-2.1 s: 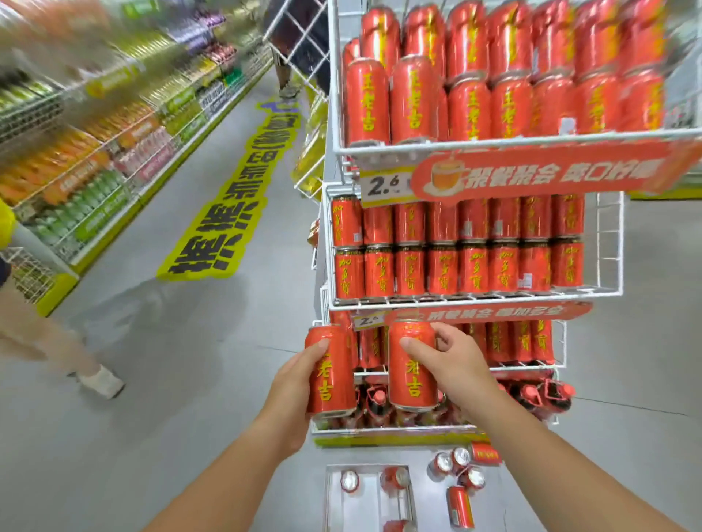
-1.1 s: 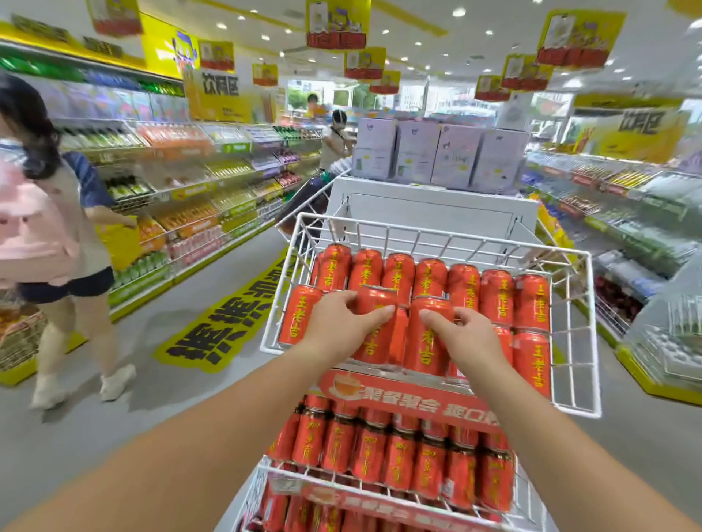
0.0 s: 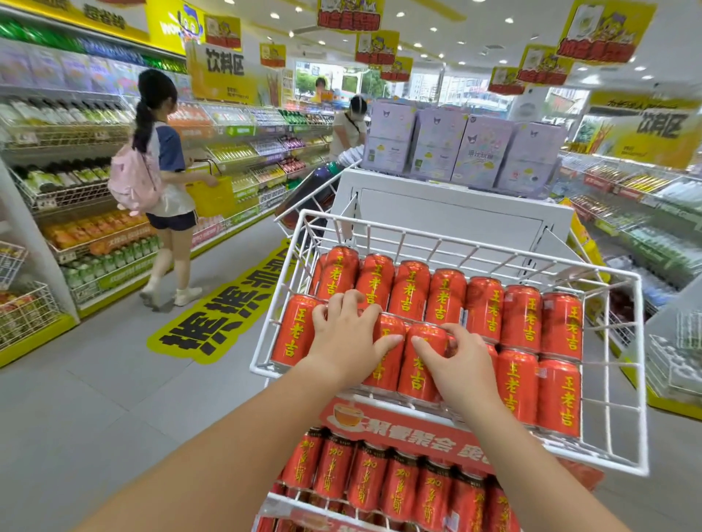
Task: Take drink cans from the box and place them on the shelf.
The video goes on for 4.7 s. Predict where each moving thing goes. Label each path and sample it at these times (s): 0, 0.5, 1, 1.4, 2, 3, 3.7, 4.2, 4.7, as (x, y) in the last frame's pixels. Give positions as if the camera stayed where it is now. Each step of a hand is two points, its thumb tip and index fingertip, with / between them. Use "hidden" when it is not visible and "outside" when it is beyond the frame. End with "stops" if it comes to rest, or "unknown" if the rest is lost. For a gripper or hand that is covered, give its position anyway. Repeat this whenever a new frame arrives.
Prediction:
left hand: (397, 331)/(377, 309) (393, 359)/(374, 295) (304, 437)/(312, 347) outside/(231, 439) outside outside outside outside outside
right hand: (415, 336)/(439, 324) (411, 338)/(445, 320) (359, 406)/(408, 363) outside/(321, 482) outside outside outside outside outside

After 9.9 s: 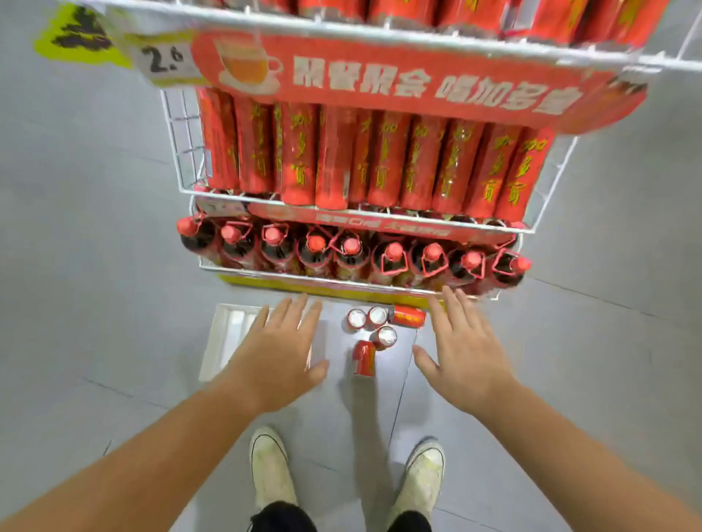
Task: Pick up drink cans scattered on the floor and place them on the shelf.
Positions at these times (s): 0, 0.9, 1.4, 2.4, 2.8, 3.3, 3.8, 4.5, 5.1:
red herbal tea can: (247, 410) (296, 377) (293, 353) (305, 312) (149, 11) hidden hidden hidden hidden
red herbal tea can: (364, 359) (364, 359) (358, 355) (388, 308) (493, 149) hidden hidden hidden hidden
left hand: (328, 362)/(313, 311) (293, 387)/(303, 360) (295, 358)/(299, 346) (323, 317)/(320, 304) unknown
right hand: (414, 346)/(434, 306) (357, 369)/(372, 366) (345, 367)/(355, 362) (365, 342)/(379, 310) (393, 239)/(465, 128) unknown

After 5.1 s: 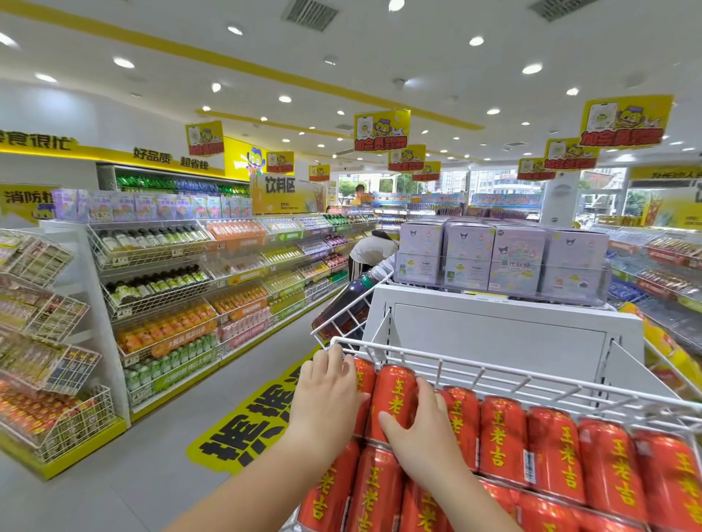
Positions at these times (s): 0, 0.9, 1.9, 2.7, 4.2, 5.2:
left hand: (369, 385)/(343, 352) (352, 415)/(336, 363) outside outside outside outside
right hand: (381, 409)/(418, 371) (379, 413)/(414, 366) outside outside outside outside

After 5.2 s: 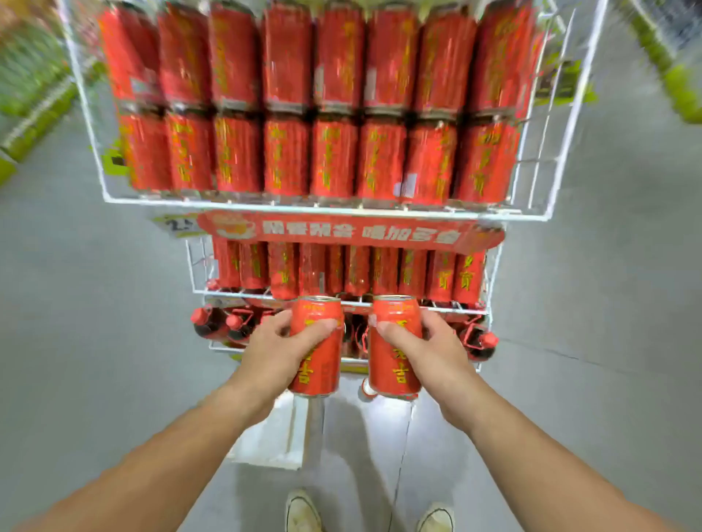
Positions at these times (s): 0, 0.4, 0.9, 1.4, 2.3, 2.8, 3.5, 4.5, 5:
red herbal tea can: (316, 346) (202, 166) hidden hidden outside outside outside stops
red herbal tea can: (395, 346) (416, 182) hidden hidden outside outside outside stops
left hand: (333, 324)/(330, 319) (240, 94)/(238, 101) unknown
right hand: (377, 324)/(385, 316) (374, 125)/(395, 135) unknown

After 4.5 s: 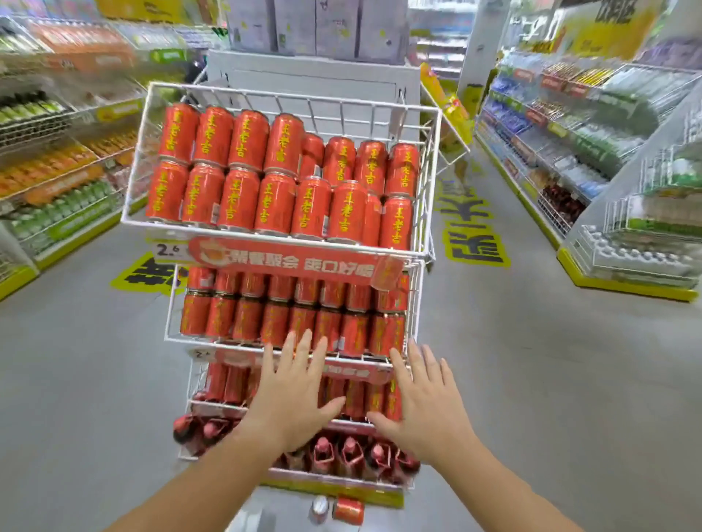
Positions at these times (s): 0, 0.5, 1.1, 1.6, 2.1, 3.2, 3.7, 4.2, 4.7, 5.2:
red herbal tea can: (319, 508) (319, 508) (319, 508) (319, 508) (316, 505) (319, 499) (308, 444) (228, 303) (256, 142) (304, 106)
red herbal tea can: (349, 510) (349, 510) (349, 510) (349, 510) (348, 509) (345, 513) (361, 443) (351, 309) (355, 204) (382, 200)
left hand: (343, 399)/(317, 349) (327, 485)/(312, 439) outside/(306, 496) (319, 529)/(303, 499) (325, 524)/(321, 499) (320, 503)/(319, 503) (316, 437)/(316, 424) (284, 313)/(286, 287) (299, 158)/(288, 153) (329, 130)/(315, 121)
right hand: (368, 414)/(394, 357) (362, 496)/(387, 451) outside/(363, 505) outside (352, 497)/(347, 509) (338, 503)/(347, 501) (347, 431)/(363, 428) (325, 292)/(351, 294) (329, 185)/(362, 181) (364, 180)/(390, 186)

